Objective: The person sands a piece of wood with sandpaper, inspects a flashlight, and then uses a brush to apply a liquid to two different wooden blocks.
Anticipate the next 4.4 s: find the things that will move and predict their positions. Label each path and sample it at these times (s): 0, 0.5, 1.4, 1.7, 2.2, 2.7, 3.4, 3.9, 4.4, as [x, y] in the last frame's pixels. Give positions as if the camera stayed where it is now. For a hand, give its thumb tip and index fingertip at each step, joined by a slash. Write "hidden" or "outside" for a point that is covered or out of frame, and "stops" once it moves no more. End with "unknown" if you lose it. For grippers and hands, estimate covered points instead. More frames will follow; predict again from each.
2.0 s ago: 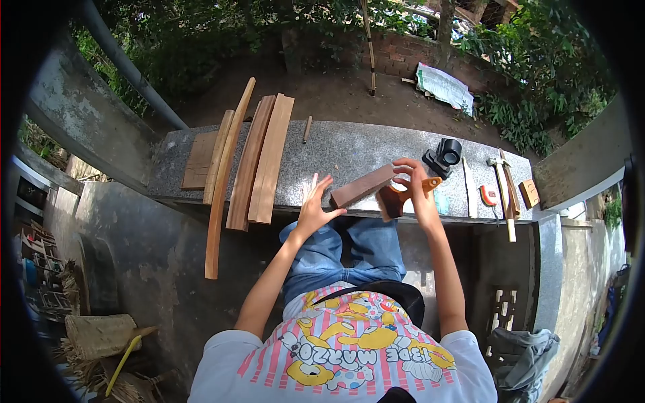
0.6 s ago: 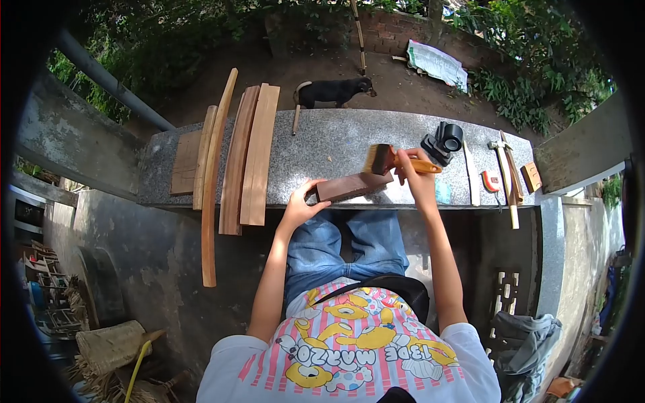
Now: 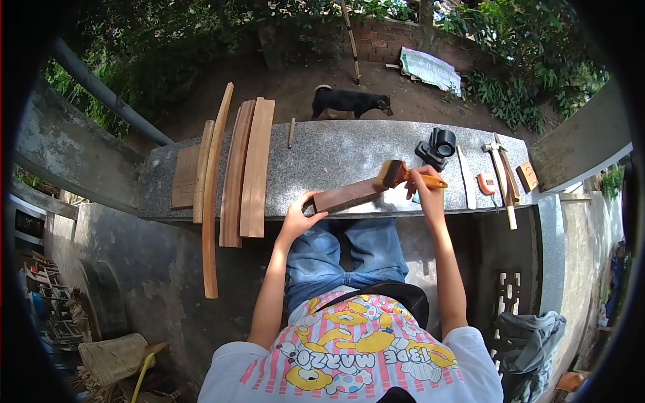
paintbrush with orange handle: [409, 176] [410, 183] [376, 186] [369, 190] [340, 194] [413, 182] [340, 197] [393, 180] [404, 187]
left hand: [326, 214]/[322, 193] [326, 214]/[322, 194] [326, 214]/[320, 193] [325, 214]/[320, 192] [326, 215]/[320, 194] [320, 204]/[316, 184] stops
right hand: [411, 172]/[408, 177] [416, 176]/[413, 181] [380, 178]/[380, 185] [374, 181]/[373, 187] [345, 185]/[345, 190] [426, 179]/[421, 181] [344, 189]/[343, 193] [395, 174]/[395, 180] [405, 179]/[405, 184]

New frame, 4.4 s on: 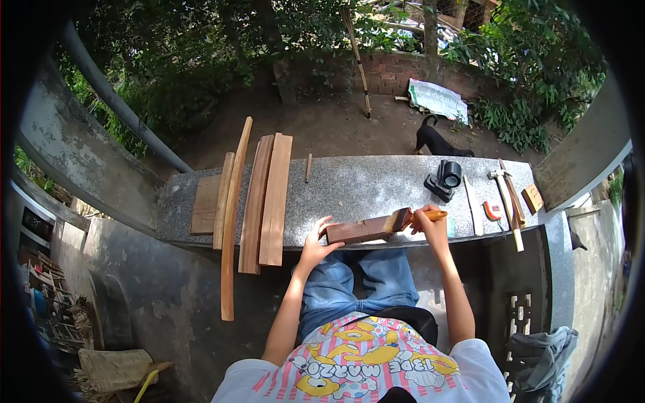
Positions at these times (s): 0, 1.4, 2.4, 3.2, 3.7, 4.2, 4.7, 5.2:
paintbrush with orange handle: [413, 218] [422, 221] [357, 227] [380, 223] [360, 228] [434, 227] [391, 217] [385, 220]
right hand: [415, 210]/[414, 216] [427, 215]/[425, 220] [363, 219]/[363, 224] [385, 216]/[383, 220] [368, 220]/[366, 224] [436, 220]/[435, 226] [395, 213]/[394, 217] [389, 214]/[388, 219]

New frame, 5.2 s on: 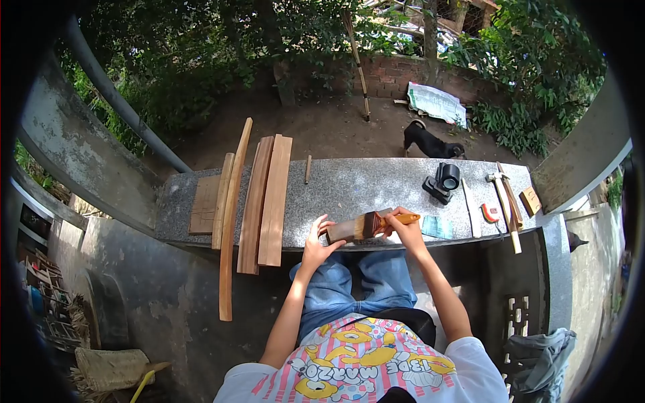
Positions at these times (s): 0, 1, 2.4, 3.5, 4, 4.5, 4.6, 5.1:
reddish-brown wooden block: [360, 227] [360, 226] [352, 238] [341, 240] [341, 234] [341, 237] [340, 237] [335, 231]
paintbrush with orange handle: [384, 222] [410, 210] [392, 239] [368, 251] [399, 229] [377, 246] [375, 243] [415, 219]
left hand: [345, 243]/[327, 215] [344, 243]/[334, 224] [357, 249]/[350, 225] [350, 249]/[343, 222] [349, 243]/[340, 219] [355, 244]/[345, 219] [355, 244]/[345, 220] [348, 238]/[335, 218]
right hand: [388, 216]/[387, 220] [412, 205]/[411, 210] [401, 238]/[398, 238] [376, 250]/[374, 248] [398, 229]/[395, 230] [387, 241]/[384, 241] [384, 239]/[382, 240] [420, 220]/[417, 220]

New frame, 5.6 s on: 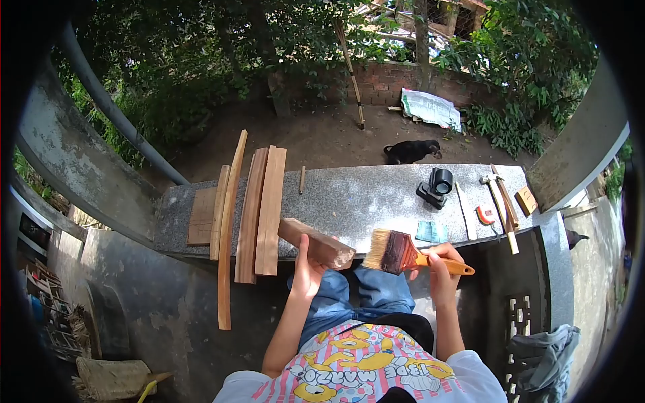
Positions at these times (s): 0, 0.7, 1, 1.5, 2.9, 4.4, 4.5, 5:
reddish-brown wooden block: [316, 245] [332, 259] [331, 256] [332, 255] [325, 258] [314, 250] stops
paintbrush with orange handle: [415, 258] [383, 269] [397, 261] [375, 272] [406, 261] [377, 263] [397, 255] [403, 255]
left hand: [303, 238]/[323, 233] [313, 245]/[332, 247] [313, 245]/[332, 244] [317, 246]/[336, 246] [307, 245]/[327, 243] [321, 252]/[323, 234] [314, 251]/[317, 234] [307, 248]/[315, 237]
right hand: [429, 255]/[425, 256] [397, 264]/[393, 265] [405, 259]/[402, 261] [391, 265]/[388, 268] [416, 258]/[411, 261] [388, 264]/[384, 261] [403, 257]/[399, 255] [407, 254]/[403, 254]

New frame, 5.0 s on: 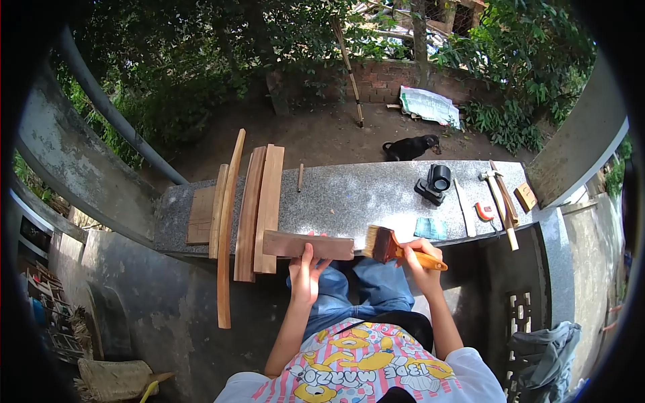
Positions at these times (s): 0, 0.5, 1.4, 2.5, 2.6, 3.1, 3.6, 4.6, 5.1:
reddish-brown wooden block: [308, 246] [340, 264] [334, 269] [334, 254] [335, 258] [338, 259] [332, 265] [325, 227] [352, 232]
paintbrush with orange handle: [401, 251] [359, 283] [361, 288] [355, 277] [366, 249] [392, 221] [389, 247] [409, 248] [404, 240]
left hand: [305, 245]/[313, 234] [310, 249]/[345, 257] [306, 250]/[337, 252] [299, 257]/[327, 236] [301, 257]/[329, 236] [325, 264]/[331, 239] [339, 276]/[310, 239] [333, 239]/[307, 223] [329, 235]/[348, 209]
right hand: [405, 250]/[401, 250] [363, 278]/[367, 279] [369, 271]/[373, 273] [356, 271]/[361, 275] [369, 249]/[372, 253] [397, 214]/[398, 219] [404, 241]/[403, 245] [419, 241]/[415, 243] [412, 243]/[408, 236]

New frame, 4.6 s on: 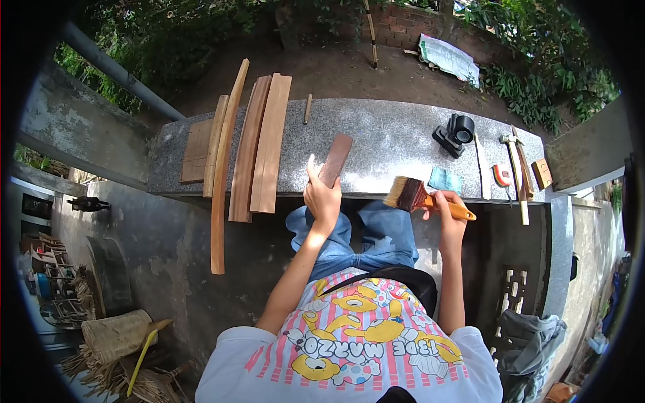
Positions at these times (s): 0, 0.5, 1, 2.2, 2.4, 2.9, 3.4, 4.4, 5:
reddish-brown wooden block: [333, 164] [362, 173] [357, 180] [360, 180] [353, 179] [343, 178] [342, 186] [351, 164] [358, 178]
paintbrush with orange handle: [427, 199] [423, 190] [376, 178] [385, 182] [404, 181] [420, 193] [392, 204] [417, 205] [353, 181]
left hand: [340, 179]/[313, 159] [337, 174]/[361, 146] [345, 194]/[342, 169] [343, 191]/[332, 166] [337, 192]/[321, 163] [348, 191]/[323, 152] [357, 200]/[337, 160] [319, 190]/[320, 162] [335, 197]/[316, 160]
right hand: [440, 193]/[434, 195] [431, 195]/[428, 186] [385, 183]/[381, 176] [402, 184]/[395, 179] [418, 184]/[411, 179] [438, 205]/[431, 193] [413, 217]/[408, 206] [431, 211]/[426, 204] [359, 181]/[356, 177]

